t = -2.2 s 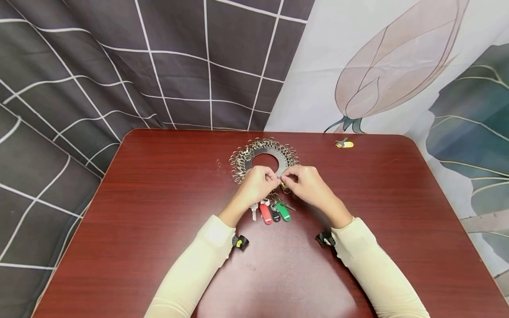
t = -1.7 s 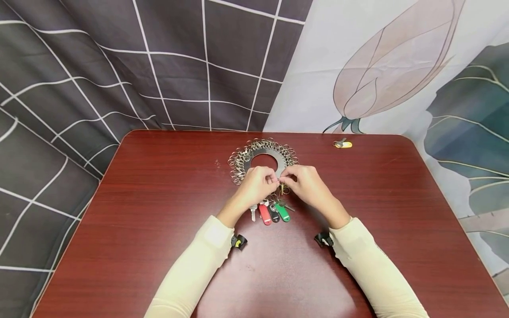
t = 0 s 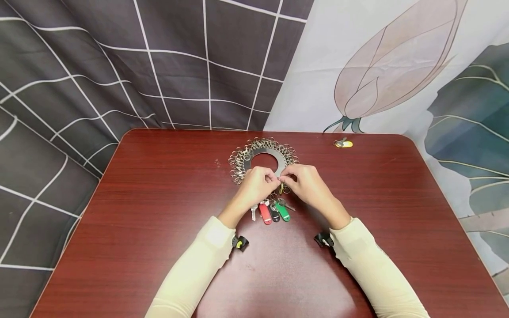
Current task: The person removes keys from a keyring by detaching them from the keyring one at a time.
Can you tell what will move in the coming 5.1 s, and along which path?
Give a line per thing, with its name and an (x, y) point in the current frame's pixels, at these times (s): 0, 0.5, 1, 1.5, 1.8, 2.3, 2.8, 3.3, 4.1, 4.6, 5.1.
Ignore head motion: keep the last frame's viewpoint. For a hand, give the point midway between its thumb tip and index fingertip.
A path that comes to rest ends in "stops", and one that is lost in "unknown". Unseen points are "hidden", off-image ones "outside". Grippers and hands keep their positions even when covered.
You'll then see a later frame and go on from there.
key with yellow tag: (282, 188) (283, 188) (284, 186) (294, 178) (302, 171) (320, 162) (338, 153) (358, 149) (350, 152) (351, 151) (354, 150)
left hand: (282, 184) (283, 185) (284, 187) (286, 194) (289, 195) (289, 194) (286, 192) (269, 188) (249, 192) (252, 189) (256, 187)
right hand: (283, 179) (285, 179) (288, 176) (297, 169) (308, 163) (328, 153) (349, 141) (367, 138) (353, 146) (346, 146) (295, 173)

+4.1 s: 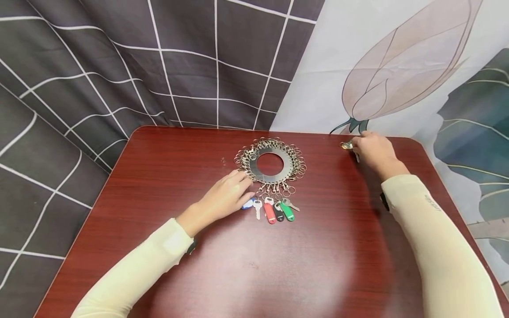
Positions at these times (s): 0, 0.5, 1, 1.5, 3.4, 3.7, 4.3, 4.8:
key with green tag: (287, 211) (287, 211) (287, 211) (287, 211) (285, 202) (285, 201) (279, 199) (281, 197)
left hand: (254, 191) (257, 188) (261, 186) (267, 187) (284, 195) (283, 196) (284, 191) (285, 187)
right hand: (360, 148) (353, 147) (301, 173) (287, 194) (289, 189) (287, 188) stops

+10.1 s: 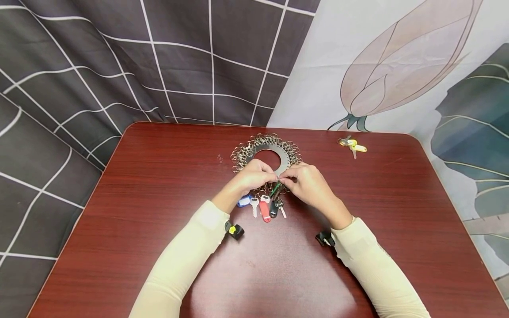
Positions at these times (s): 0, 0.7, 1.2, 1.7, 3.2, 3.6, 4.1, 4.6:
key with green tag: (276, 189) (280, 190) (279, 189) (277, 188) (276, 189) (277, 188) (281, 185) (291, 176)

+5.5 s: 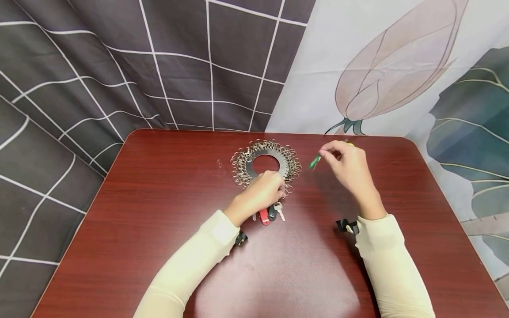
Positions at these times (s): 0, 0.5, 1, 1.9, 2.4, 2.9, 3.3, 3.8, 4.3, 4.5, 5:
key with green tag: (315, 162) (344, 151) (362, 149) (357, 155) hidden hidden hidden (353, 159) stops
left hand: (286, 196) (271, 190) (255, 194) (236, 200) (238, 205) (245, 195) (249, 188) (259, 185) (266, 189) (267, 193) (269, 201)
right hand: (326, 150) (358, 138) (374, 138) (363, 146) (350, 154) (347, 155) (332, 156) (299, 174) (282, 196) (281, 200) (283, 201)

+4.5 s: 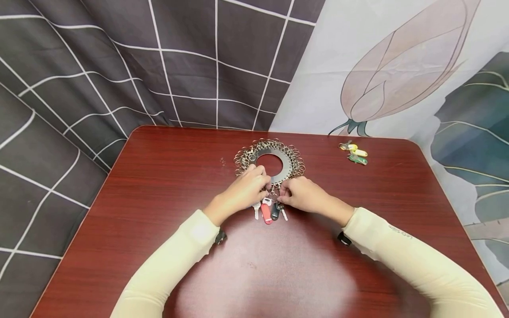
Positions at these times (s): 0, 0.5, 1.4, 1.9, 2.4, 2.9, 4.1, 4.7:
key with black tag: (276, 211) (275, 209) (274, 201) (273, 200) (274, 198) (273, 197) (272, 197) (272, 193)
right hand: (284, 200) (287, 201) (284, 192) (279, 190) (279, 188) (276, 186) (276, 187) (279, 181)

